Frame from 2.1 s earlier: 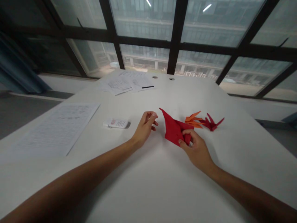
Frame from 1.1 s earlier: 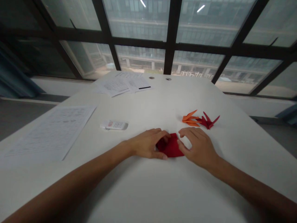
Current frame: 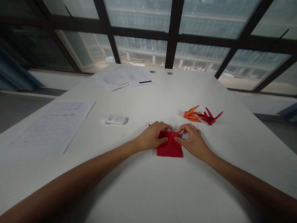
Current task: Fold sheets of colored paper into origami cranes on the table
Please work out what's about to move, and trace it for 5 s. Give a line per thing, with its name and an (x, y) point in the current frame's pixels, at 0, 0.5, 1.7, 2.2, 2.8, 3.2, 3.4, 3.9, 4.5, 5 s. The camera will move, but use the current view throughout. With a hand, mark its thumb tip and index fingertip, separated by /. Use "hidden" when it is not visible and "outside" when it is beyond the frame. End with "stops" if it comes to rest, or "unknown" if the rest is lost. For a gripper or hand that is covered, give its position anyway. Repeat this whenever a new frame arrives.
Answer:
partly folded red origami paper: (169, 145) (167, 149) (161, 150) (163, 147) (164, 145) (168, 140) (167, 140) (166, 139) (166, 140) (167, 136)
left hand: (167, 139)/(172, 130) (167, 136)/(172, 135) (171, 134)/(169, 135) (167, 139)/(170, 140) (153, 144)/(170, 141) (163, 144)/(165, 142) (166, 150)/(164, 148) (161, 141)/(171, 137) (162, 138)/(167, 145) (165, 137)/(167, 125)
right hand: (177, 137)/(179, 133) (174, 138)/(174, 136) (170, 154)/(167, 152) (170, 157)/(167, 156) (171, 154)/(170, 153) (170, 152)/(172, 147) (173, 146)/(171, 147) (176, 144)/(170, 146) (169, 161)/(164, 151) (170, 159)/(165, 152)

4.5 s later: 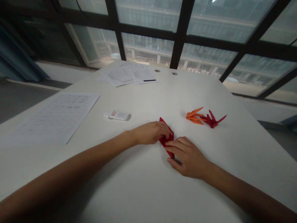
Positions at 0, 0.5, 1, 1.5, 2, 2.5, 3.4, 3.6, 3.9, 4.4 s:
left hand: (163, 137)/(168, 145) (166, 136)/(169, 125) (165, 137)/(166, 128) (167, 132)/(167, 126) (166, 137)/(168, 136) (164, 138)/(169, 136) (160, 130)/(172, 130) (162, 135)/(167, 137) (163, 147)/(164, 139) (166, 142)/(163, 140)
right hand: (169, 160)/(165, 150) (169, 158)/(165, 151) (168, 160)/(165, 151) (168, 161)/(165, 151) (168, 160)/(164, 150) (170, 153)/(166, 143) (171, 150)/(169, 139) (178, 148)/(170, 141) (179, 144)/(172, 139) (177, 138)/(176, 128)

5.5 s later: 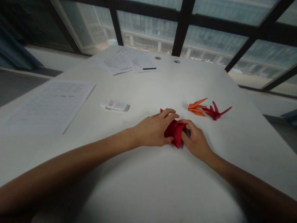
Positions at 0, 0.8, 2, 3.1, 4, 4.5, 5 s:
left hand: (171, 138)/(180, 118) (165, 121)/(168, 112) (166, 118)/(166, 115) (162, 115)/(165, 110) (165, 117)/(167, 114) (174, 123)/(173, 119) (171, 119)/(168, 118)
right hand: (180, 131)/(178, 124) (178, 133)/(179, 124) (177, 135)/(175, 130) (186, 132)/(182, 129) (192, 132)/(188, 121) (176, 141)/(172, 136) (178, 143)/(172, 140)

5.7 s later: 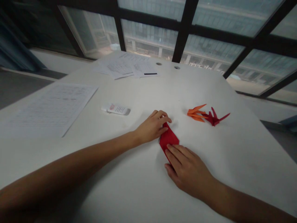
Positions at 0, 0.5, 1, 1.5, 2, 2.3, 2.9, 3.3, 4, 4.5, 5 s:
partly folded red origami paper: (169, 139) (169, 142) (172, 143) (169, 142) (170, 139) (171, 139) (173, 141) (172, 139) (170, 134) (169, 133) (169, 130)
left hand: (166, 127)/(171, 123) (170, 139)/(173, 132) (170, 135)/(168, 132) (167, 135)/(166, 135) (168, 135)/(171, 139) (171, 145)/(169, 141) (170, 140)/(170, 139) (169, 142)/(171, 138) (166, 135)/(168, 135) (166, 128)/(168, 130) (157, 129)/(168, 126)
right hand: (167, 164)/(165, 152) (172, 151)/(171, 153) (176, 139)/(175, 136) (174, 144)/(173, 142) (171, 149)/(173, 146) (175, 143)/(177, 147) (177, 142)/(174, 137) (176, 142)/(172, 138) (180, 146)/(170, 134) (177, 143)/(170, 133) (182, 138)/(171, 131)

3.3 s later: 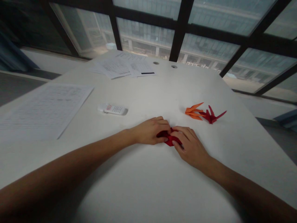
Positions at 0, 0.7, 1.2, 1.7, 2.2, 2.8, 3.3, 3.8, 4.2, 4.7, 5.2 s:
partly folded red origami paper: (170, 138) (169, 133) (168, 133) (168, 129) (173, 132) (177, 135) (176, 149) stops
left hand: (168, 141)/(169, 137) (164, 134)/(167, 134) (165, 128)/(167, 129) (155, 129)/(166, 125) (166, 130)/(170, 130) (174, 136)/(173, 121) (170, 144)/(173, 139) (171, 144)/(174, 139) (171, 142)/(172, 142) (172, 143)/(176, 140) (171, 143)/(177, 142)
right hand: (174, 140)/(170, 137) (178, 145)/(169, 133) (175, 141)/(169, 133) (180, 137)/(169, 130) (172, 141)/(171, 130) (177, 133)/(176, 137) (177, 146)/(175, 148) (179, 140)/(177, 141) (181, 144)/(177, 146) (177, 159)/(176, 146) (171, 166)/(179, 149)

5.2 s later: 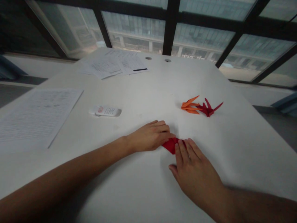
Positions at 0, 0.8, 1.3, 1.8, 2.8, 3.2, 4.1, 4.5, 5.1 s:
partly folded red origami paper: (172, 145) (174, 144) (170, 144) (170, 147) (174, 143) (175, 144) (167, 142) (167, 141) (170, 141)
left hand: (168, 140)/(174, 139) (167, 140)/(163, 141) (162, 142)/(161, 140) (166, 150)/(166, 148) (171, 148)/(167, 147) (171, 147)/(168, 146) (164, 135)/(166, 126) (165, 132)/(165, 122) (166, 140)/(166, 128)
right hand: (169, 164)/(176, 146) (167, 169)/(169, 149) (165, 172)/(169, 153) (173, 156)/(170, 144) (176, 145)/(178, 147) (175, 146)/(175, 145) (173, 157)/(168, 152) (172, 157)/(168, 151) (176, 142)/(176, 136)

